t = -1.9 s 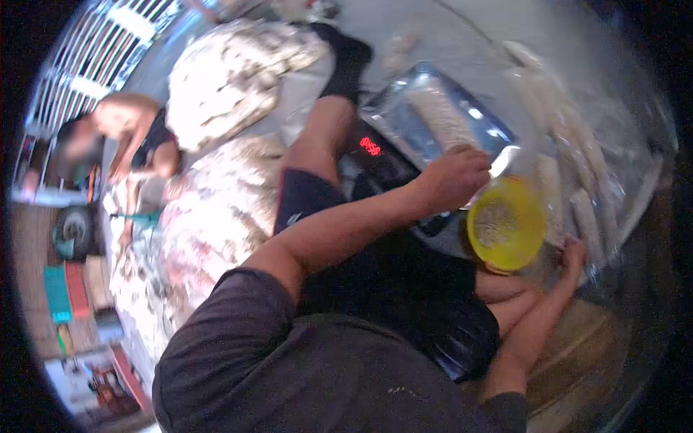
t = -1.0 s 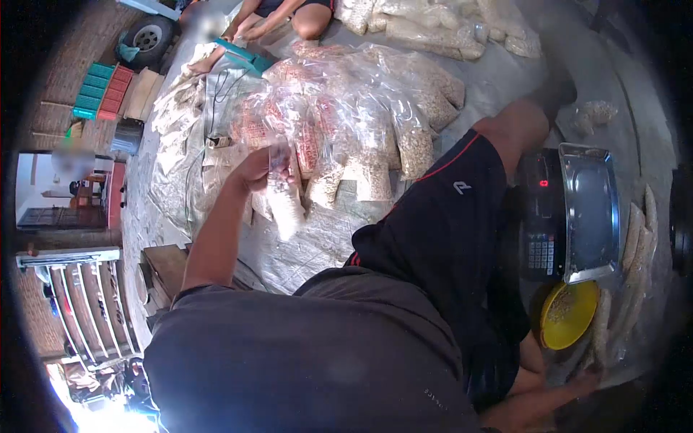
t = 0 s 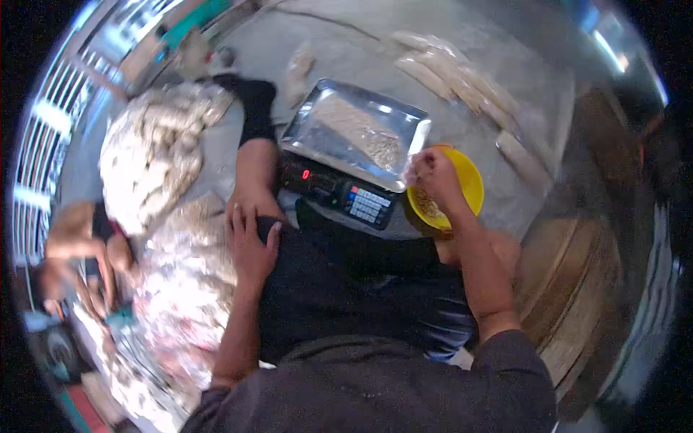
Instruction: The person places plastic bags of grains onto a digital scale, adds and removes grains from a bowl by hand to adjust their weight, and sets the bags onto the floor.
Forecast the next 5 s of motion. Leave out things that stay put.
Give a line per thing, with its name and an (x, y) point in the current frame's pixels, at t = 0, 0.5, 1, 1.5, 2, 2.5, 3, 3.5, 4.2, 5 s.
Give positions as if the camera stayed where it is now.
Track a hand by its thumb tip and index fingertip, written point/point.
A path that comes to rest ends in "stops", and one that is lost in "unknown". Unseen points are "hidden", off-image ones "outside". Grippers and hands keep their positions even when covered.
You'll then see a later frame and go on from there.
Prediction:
clear plastic bag of grains: (424, 77) (424, 77) (424, 77) (424, 77) (424, 77) (424, 77) (424, 77) (424, 77) (424, 77) (461, 141)
left hand: (276, 227)/(251, 206) (405, 277)/(393, 263) (439, 248)/(434, 236) (433, 178)/(435, 162) (422, 172)/(420, 169) (422, 172)/(420, 169) (402, 162)/(402, 157) (407, 176)/(404, 165) (406, 258)/(396, 271) (415, 276)/(409, 263)
right hand: (414, 159)/(414, 159) (436, 196)/(438, 181) (434, 189)/(431, 187) (444, 175)/(438, 178) (425, 167)/(418, 172) (442, 170)/(430, 172) (420, 137)/(406, 142) (432, 200)/(439, 199) (459, 108)/(457, 109) (497, 170)/(494, 178)

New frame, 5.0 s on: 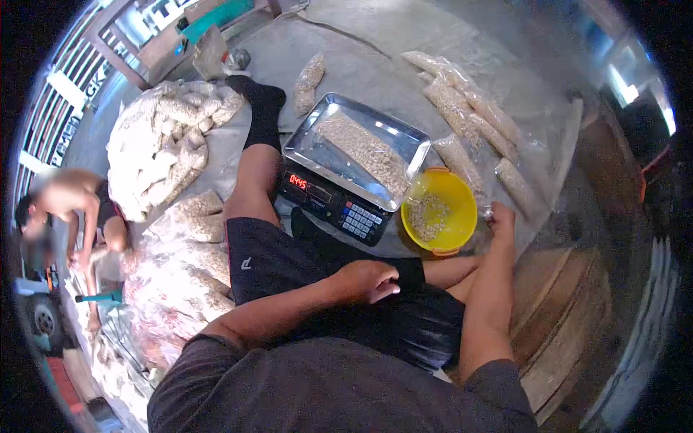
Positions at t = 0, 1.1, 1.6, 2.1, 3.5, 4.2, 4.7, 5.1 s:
clear plastic bag of grains: (365, 150) (361, 144) (282, 165) (207, 359) hidden hidden hidden hidden
clear plastic bag of grains: (460, 166) (460, 173) (460, 173) (478, 164) (360, 157) stops
left hand: (398, 294)/(393, 280) (411, 203)/(412, 177) (213, 194)/(218, 182) (170, 334)/(174, 335) (397, 287)/(383, 274) (424, 259)/(423, 249) (415, 220)/(414, 203) (419, 196)/(418, 194)
right hand: (493, 197)/(490, 205) (489, 203)/(497, 202) (497, 204)/(497, 210) (529, 175)/(527, 168) (429, 207)/(436, 193) (414, 224)/(413, 217) (439, 194)/(431, 199) (445, 191)/(433, 194)

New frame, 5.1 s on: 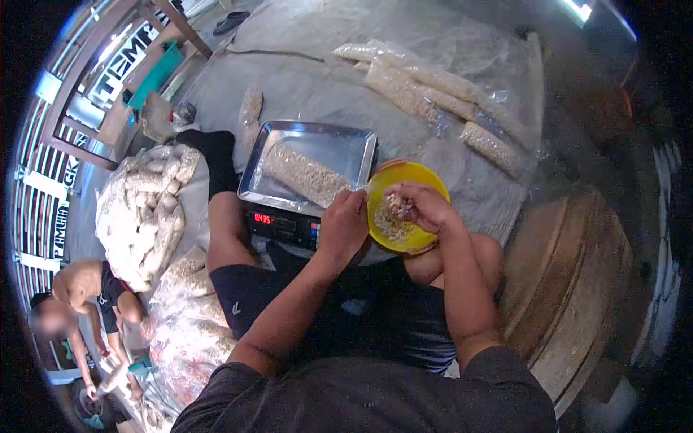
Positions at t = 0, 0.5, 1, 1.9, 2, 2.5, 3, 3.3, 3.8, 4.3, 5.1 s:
clear plastic bag of grains: (448, 103) (448, 103) (448, 103) (448, 103) (448, 103) (448, 103) (448, 103) (448, 103) (448, 103) (448, 103) (490, 125)
left hand: (366, 202)/(365, 200) (359, 215)/(359, 205) (336, 210)/(332, 200) (383, 240)/(386, 251) (382, 239)/(386, 249) (390, 242)/(381, 239) (368, 214)/(363, 209) (350, 202)/(346, 201) (353, 209)/(349, 199) (381, 306)/(378, 301) (384, 303)/(375, 309)
right hand: (398, 185)/(387, 192) (377, 193)/(364, 195) (353, 180)/(346, 185) (386, 223)/(389, 212) (381, 228)/(385, 222) (402, 200)/(400, 201) (407, 194)/(393, 195) (368, 182)/(361, 185) (393, 206)/(404, 209) (472, 117)/(476, 123) (518, 61)/(517, 60)

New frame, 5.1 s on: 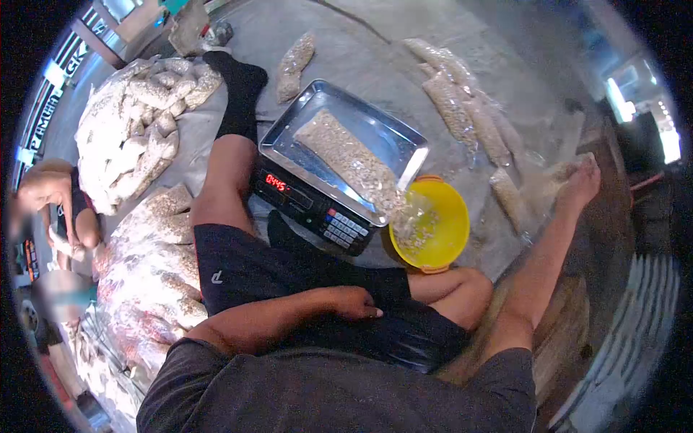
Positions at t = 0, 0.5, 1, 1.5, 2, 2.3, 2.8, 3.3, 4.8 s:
clear plastic bag of grains: (349, 159) (349, 159) (349, 159) (263, 207) (156, 406) (185, 403) hidden hidden hidden
clear plastic bag of grains: (538, 195) (490, 168) (460, 181) (460, 181) (483, 176) (537, 239) (355, 148) stops
left hand: (381, 313)/(365, 314) (380, 317)/(363, 315) (415, 249)/(429, 226) (204, 248)/(200, 235) (113, 390)/(117, 390) (138, 349)/(140, 351) (222, 254)/(200, 235) (369, 323)/(357, 310) (420, 262)/(414, 246)
right hand: (584, 155)/(581, 152) (542, 205)/(536, 203) (498, 209)/(497, 208) (493, 213)/(495, 210) (526, 190)/(537, 176) (590, 201)/(593, 181) (434, 182)/(426, 180) (433, 227)/(439, 221) (434, 219)/(428, 218)

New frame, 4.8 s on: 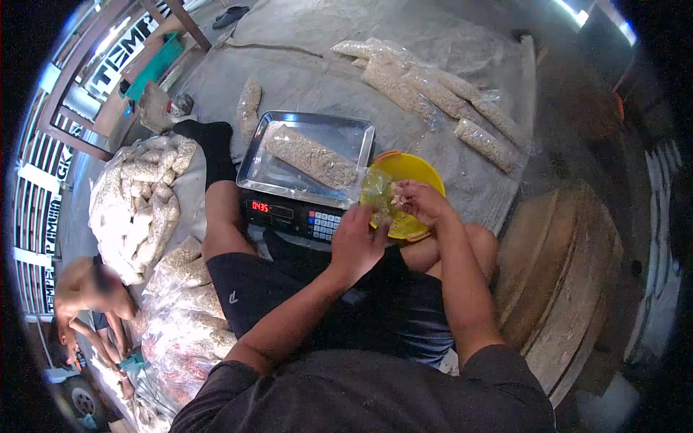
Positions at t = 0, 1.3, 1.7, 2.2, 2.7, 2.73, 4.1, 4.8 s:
left hand: (386, 223)/(375, 211) (340, 183)/(338, 176) (366, 216)/(362, 217) (378, 221)/(383, 231) (383, 234)/(372, 235) (382, 231)/(371, 230) (358, 199)/(353, 193) (374, 290)/(369, 290)
right hand: (398, 185)/(393, 187) (354, 166)/(359, 174) (382, 195)/(384, 189) (379, 216)/(380, 210) (405, 190)/(402, 188) (406, 187)/(403, 186) (388, 170)/(392, 168) (475, 114)/(484, 114)

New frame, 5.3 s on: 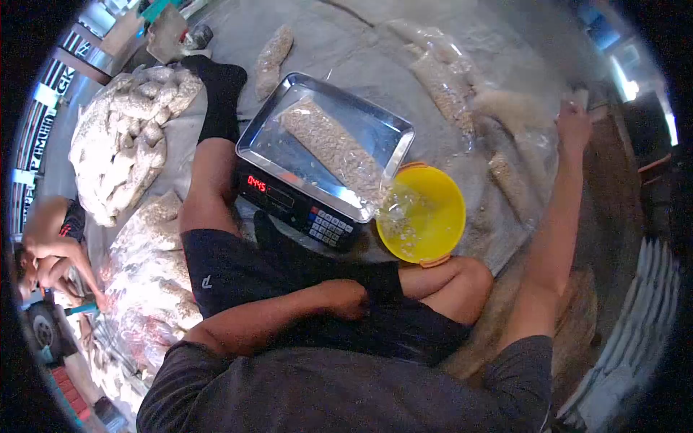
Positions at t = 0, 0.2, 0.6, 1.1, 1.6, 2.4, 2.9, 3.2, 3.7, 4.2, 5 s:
clear plastic bag of grains: (509, 110) (527, 151) (501, 157) (470, 170) stops
left hand: (363, 313)/(358, 309) (359, 317)/(354, 311) (363, 316)/(356, 309) (366, 316)/(354, 310) (374, 317)/(357, 312) (394, 250)/(397, 264) (396, 259)/(398, 265) (392, 262)/(391, 269) (393, 258)/(393, 267) (392, 284)/(387, 273) (391, 249)/(404, 230)
right hand: (564, 97)/(572, 105) (570, 101)/(580, 104) (565, 166)/(559, 171) (506, 194)/(506, 203) (506, 208)/(515, 211) (394, 238)/(395, 226) (415, 224)/(417, 219) (396, 205)/(395, 196) (431, 215)/(428, 213) (494, 197)/(507, 193) (490, 222)/(494, 233)

